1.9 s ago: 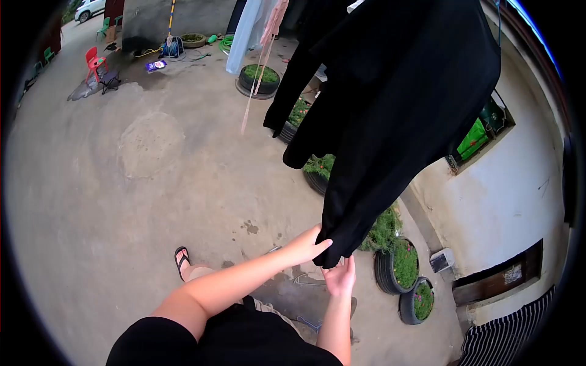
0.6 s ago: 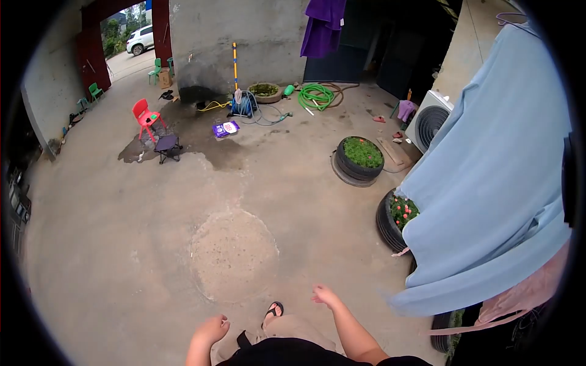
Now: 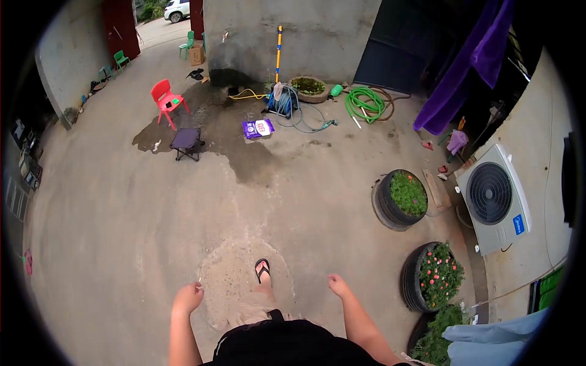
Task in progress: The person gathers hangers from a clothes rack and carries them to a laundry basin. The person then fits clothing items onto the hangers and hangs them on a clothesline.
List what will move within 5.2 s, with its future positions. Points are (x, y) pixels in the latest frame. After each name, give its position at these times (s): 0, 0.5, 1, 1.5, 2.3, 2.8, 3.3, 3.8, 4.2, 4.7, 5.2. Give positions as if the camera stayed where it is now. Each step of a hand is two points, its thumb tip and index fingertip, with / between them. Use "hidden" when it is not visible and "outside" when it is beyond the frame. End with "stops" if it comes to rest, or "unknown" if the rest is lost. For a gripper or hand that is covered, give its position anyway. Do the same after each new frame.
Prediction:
left hand: (201, 290)/(199, 285) (331, 126)/(334, 124) (297, 95)/(292, 98) (369, 75)/(369, 77) (403, 74)/(402, 76) (434, 80)/(434, 81) (442, 83)/(442, 85) (449, 81)/(448, 82) (461, 91)/(461, 92) (473, 95)/(473, 96) (487, 101)/(487, 102)
right hand: (328, 279)/(327, 275) (364, 260)/(361, 264) (373, 107)/(370, 109) (397, 88)/(399, 89) (424, 73)/(422, 72) (450, 87)/(450, 89) (460, 86)/(460, 87) (464, 88)/(464, 89) (475, 98)/(475, 98) (489, 99)/(490, 100) (497, 104)/(498, 107)

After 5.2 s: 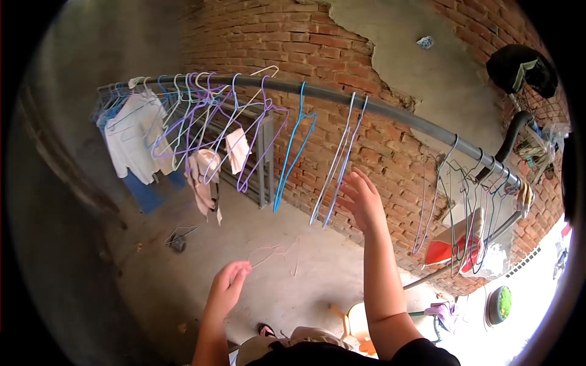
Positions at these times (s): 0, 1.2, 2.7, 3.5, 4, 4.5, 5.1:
bunch of blue and purple hangers: (335, 165) (302, 160) (266, 144) (275, 140) (296, 199) (325, 242) (329, 225)
left hand: (244, 272)/(248, 267) (246, 162)/(241, 144) (224, 151)/(228, 155) (227, 168)/(231, 177) (255, 191)/(263, 199) (332, 226)/(336, 237) (337, 215)/(341, 217)
right hand: (355, 175)/(352, 171) (298, 153)/(301, 142) (253, 128)/(251, 127) (262, 129)/(265, 119) (272, 213)/(272, 204) (310, 237)/(307, 249) (417, 222)/(418, 220)

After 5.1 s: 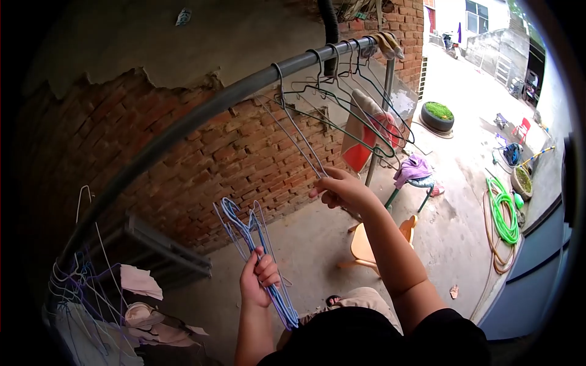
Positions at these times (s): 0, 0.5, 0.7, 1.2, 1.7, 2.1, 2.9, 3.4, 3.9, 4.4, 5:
bunch of blue and purple hangers: (259, 261) (269, 248) (275, 245) (255, 269) (233, 324) outside outside outside outside stops
lavender-blue hanger: (298, 137) (269, 185) (268, 227) hidden hidden hidden hidden hidden hidden hidden hidden
pair of mint green hangers: (93, 321) (93, 321) (93, 321) (93, 321) (93, 321) (93, 321) (93, 321) (93, 321) (95, 323) (87, 332) (87, 334)
left hand: (254, 252)/(259, 251) (266, 241)/(270, 235) (274, 236)/(276, 229) (249, 260)/(251, 247) (231, 319)/(228, 310) outside outside outside outside outside outside
right hand: (320, 178)/(317, 169) (315, 229)/(312, 226) (310, 254)/(314, 256) (288, 282)/(295, 285) (249, 325)/(262, 327) outside (95, 358)/(83, 346) (96, 341)/(88, 329) (99, 345)/(107, 343) (85, 347)/(86, 340) (89, 351)/(89, 345)

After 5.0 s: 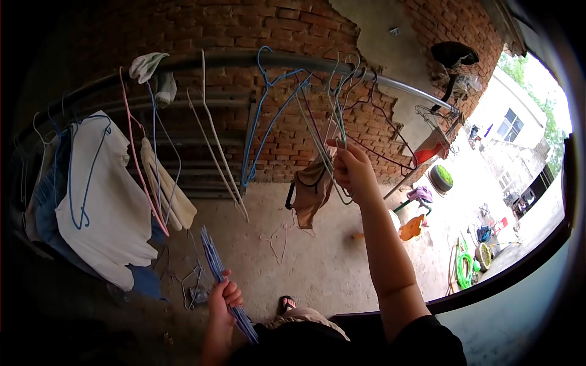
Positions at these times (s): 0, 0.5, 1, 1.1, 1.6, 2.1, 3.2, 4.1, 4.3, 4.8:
bunch of blue and purple hangers: (224, 284) (219, 281) (220, 279) (219, 280) (217, 280) (231, 279) (207, 294) (205, 297) (211, 294) (281, 286)
pair of mint green hangers: (330, 133) (325, 139) (299, 185) (296, 191) (294, 217) (256, 262) hidden hidden hidden hidden
bright blue hanger: (267, 114) (267, 114) (267, 114) (267, 114) (267, 114) (267, 114) (258, 126) (243, 135) (270, 198) (326, 271)
white hanger: (216, 146) (216, 146) (216, 146) (216, 146) (216, 146) (216, 146) (216, 146) (231, 150) (268, 213) (315, 283)
left hand: (226, 280)/(228, 272) (221, 279)/(224, 272) (220, 279)/(223, 272) (220, 278)/(223, 271) (218, 275)/(222, 271) (233, 271)/(239, 265) (205, 287)/(205, 278) (203, 293)/(204, 282) (210, 290)/(214, 279) (285, 280)/(289, 276)
right hand: (340, 149)/(329, 144) (332, 158)/(323, 150) (312, 214)/(303, 210) (310, 222)/(300, 219) (330, 257)/(319, 257) (278, 294)/(268, 288) (260, 155)/(263, 135) (235, 141)/(226, 145) (280, 210)/(269, 217) (332, 293)/(325, 299)

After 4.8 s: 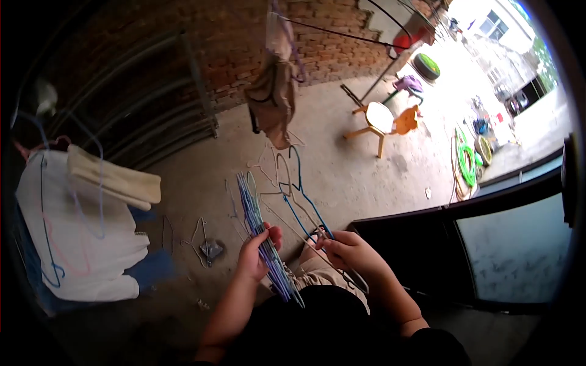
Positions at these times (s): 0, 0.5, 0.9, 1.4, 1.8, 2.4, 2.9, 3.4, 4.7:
bunch of blue and purple hangers: (264, 240) (397, 190) (423, 164) (445, 107) (470, 118) (485, 99) (491, 93) (493, 94) (496, 70)
bright blue hanger: (309, 215) (406, 182) hidden hidden hidden hidden hidden hidden hidden
white hanger: (302, 229) (401, 197) hidden hidden hidden hidden hidden hidden hidden
left hand: (266, 232)/(270, 224) (394, 185)/(397, 182) (428, 162)/(428, 159) (451, 111)/(449, 112) (473, 121)/(471, 123) (485, 97)/(486, 102) (494, 99)/(494, 99) (490, 96)/(490, 96) (492, 54)/(491, 54)
right hand: (325, 242)/(319, 250) (408, 198)/(403, 204) (425, 177)/(422, 186) (448, 115)/(441, 119) (466, 116)/(463, 116) (484, 108)/(483, 109) (490, 100)/(488, 100) (498, 97)/(496, 98) (501, 67)/(501, 69)

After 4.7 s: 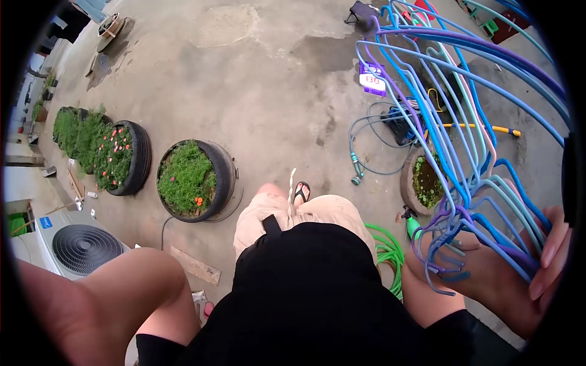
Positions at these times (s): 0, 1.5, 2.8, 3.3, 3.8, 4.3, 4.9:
bunch of blue and purple hangers: (467, 156) outside outside outside outside outside outside

